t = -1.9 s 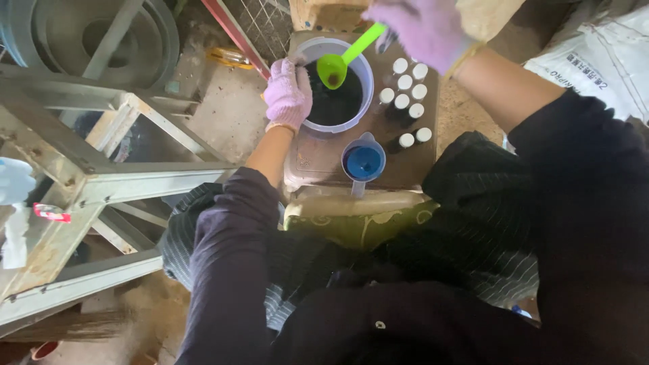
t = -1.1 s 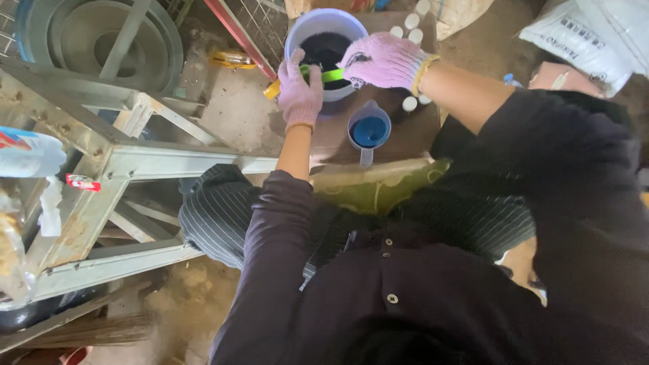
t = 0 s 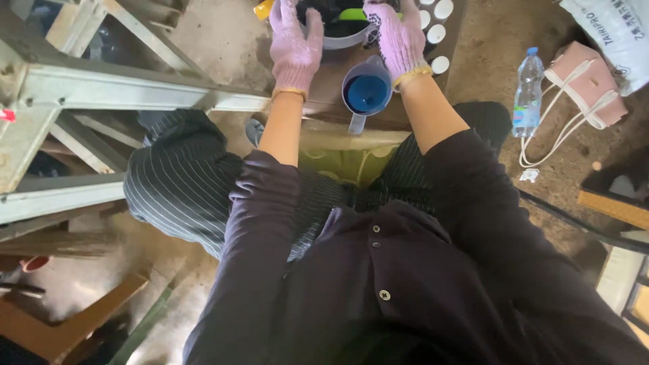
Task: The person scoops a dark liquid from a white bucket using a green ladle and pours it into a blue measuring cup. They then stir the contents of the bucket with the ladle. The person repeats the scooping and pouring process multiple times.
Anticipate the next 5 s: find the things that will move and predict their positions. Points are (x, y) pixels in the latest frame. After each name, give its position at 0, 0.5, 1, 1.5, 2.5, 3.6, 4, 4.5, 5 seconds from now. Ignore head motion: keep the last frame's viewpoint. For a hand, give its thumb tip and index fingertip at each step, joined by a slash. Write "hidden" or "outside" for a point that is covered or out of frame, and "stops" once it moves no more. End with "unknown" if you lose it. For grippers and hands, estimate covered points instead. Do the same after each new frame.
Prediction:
green plastic ladle: (353, 14) (396, 6) (450, 14) (421, 65) (406, 90) outside outside outside outside
left hand: (311, 11)/outside (311, 10)/outside (318, 36)/(280, 17) (345, 73)/(328, 79) (352, 81)/(341, 91) outside outside (317, 0)/outside outside
right hand: (374, 2)/outside (428, 0)/outside (508, 10)/(501, 13) (485, 73)/(491, 76) (419, 114)/(409, 112) outside outside outside outside

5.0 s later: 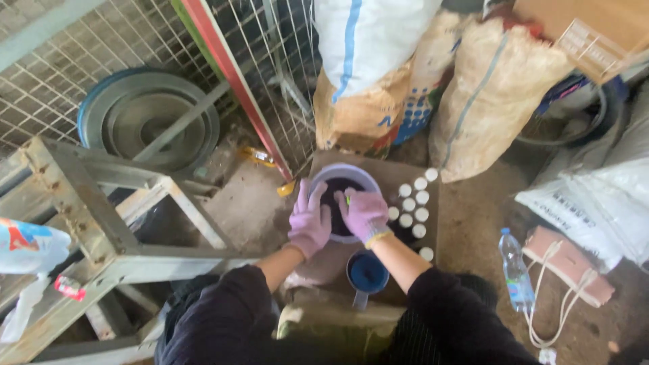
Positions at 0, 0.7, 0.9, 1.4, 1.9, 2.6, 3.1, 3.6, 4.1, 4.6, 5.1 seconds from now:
left hand: (325, 209)/(324, 186) (324, 209)/(329, 192) (321, 205)/(317, 189) (331, 194)/(304, 177) (331, 206)/(322, 184) (335, 198)/(317, 174) (333, 210)/(328, 187) (333, 204)/(322, 176) (341, 197)/(310, 170) (338, 200)/(310, 171) (334, 208)/(324, 180)

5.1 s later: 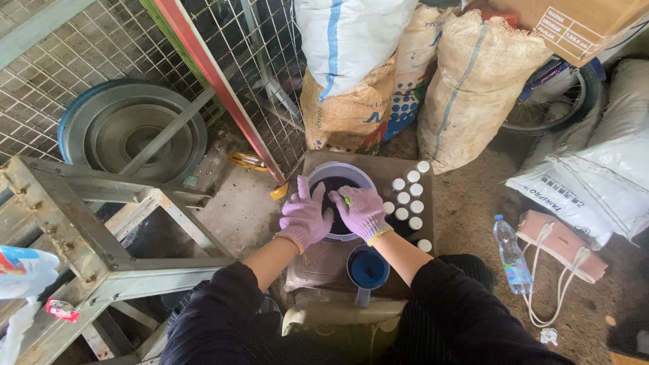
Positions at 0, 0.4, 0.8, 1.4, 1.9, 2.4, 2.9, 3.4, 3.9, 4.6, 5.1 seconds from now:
left hand: (330, 208)/(317, 180) (329, 210)/(317, 179) (326, 209)/(308, 176) (329, 205)/(301, 176) (332, 200)/(305, 171) (330, 187)/(301, 174) (328, 208)/(321, 189) (330, 207)/(317, 179) (328, 211)/(321, 186) (329, 208)/(321, 186) (331, 213)/(323, 188)

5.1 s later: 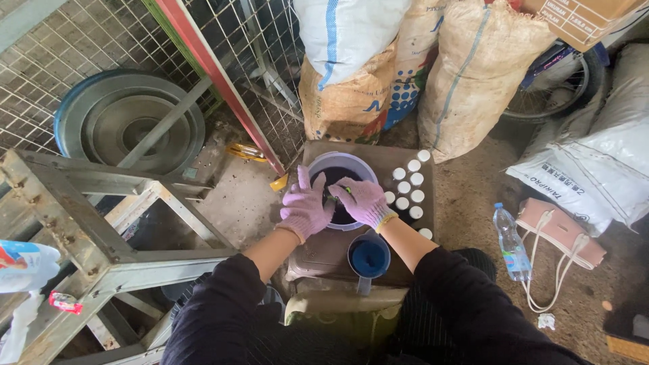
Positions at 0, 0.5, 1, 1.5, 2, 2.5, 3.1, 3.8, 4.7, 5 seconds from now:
left hand: (331, 203)/(322, 178) (329, 202)/(321, 178) (329, 200)/(321, 178) (330, 203)/(322, 179) (334, 191)/(309, 164) (330, 201)/(322, 176) (330, 199)/(322, 176) (329, 196)/(320, 171) (331, 205)/(322, 178) (330, 205)/(322, 178)

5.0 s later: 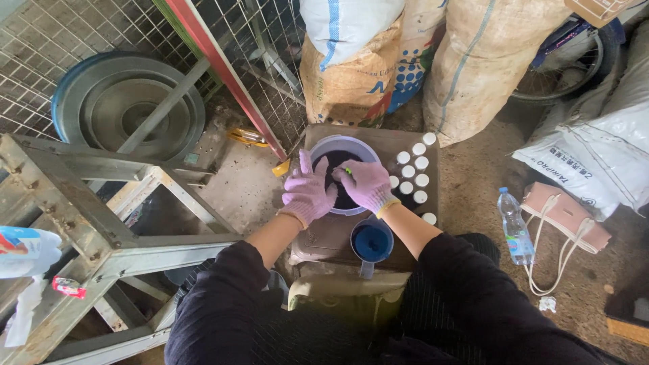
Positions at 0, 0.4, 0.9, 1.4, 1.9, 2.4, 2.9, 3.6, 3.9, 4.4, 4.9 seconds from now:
left hand: (332, 189)/(323, 161) (334, 187)/(325, 162) (330, 174)/(317, 158) (311, 174)/(297, 150) (306, 174)/(298, 154) (309, 174)/(299, 157) (311, 175)/(299, 157) (315, 173)/(302, 158) (315, 173)/(302, 155) (313, 173)/(300, 156) (308, 177)/(299, 161)

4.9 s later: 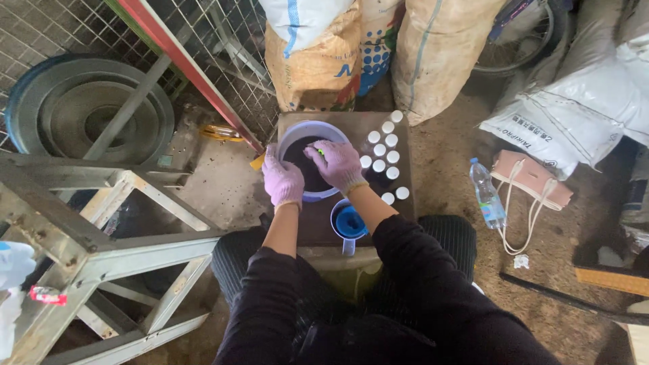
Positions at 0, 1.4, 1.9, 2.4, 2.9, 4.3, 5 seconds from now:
right hand: (304, 149)/(311, 148) (306, 152)/(320, 158) (304, 152)/(312, 151) (305, 155)/(314, 156) (304, 156)/(314, 158) (299, 154)/(307, 150) (305, 146)/(310, 153)

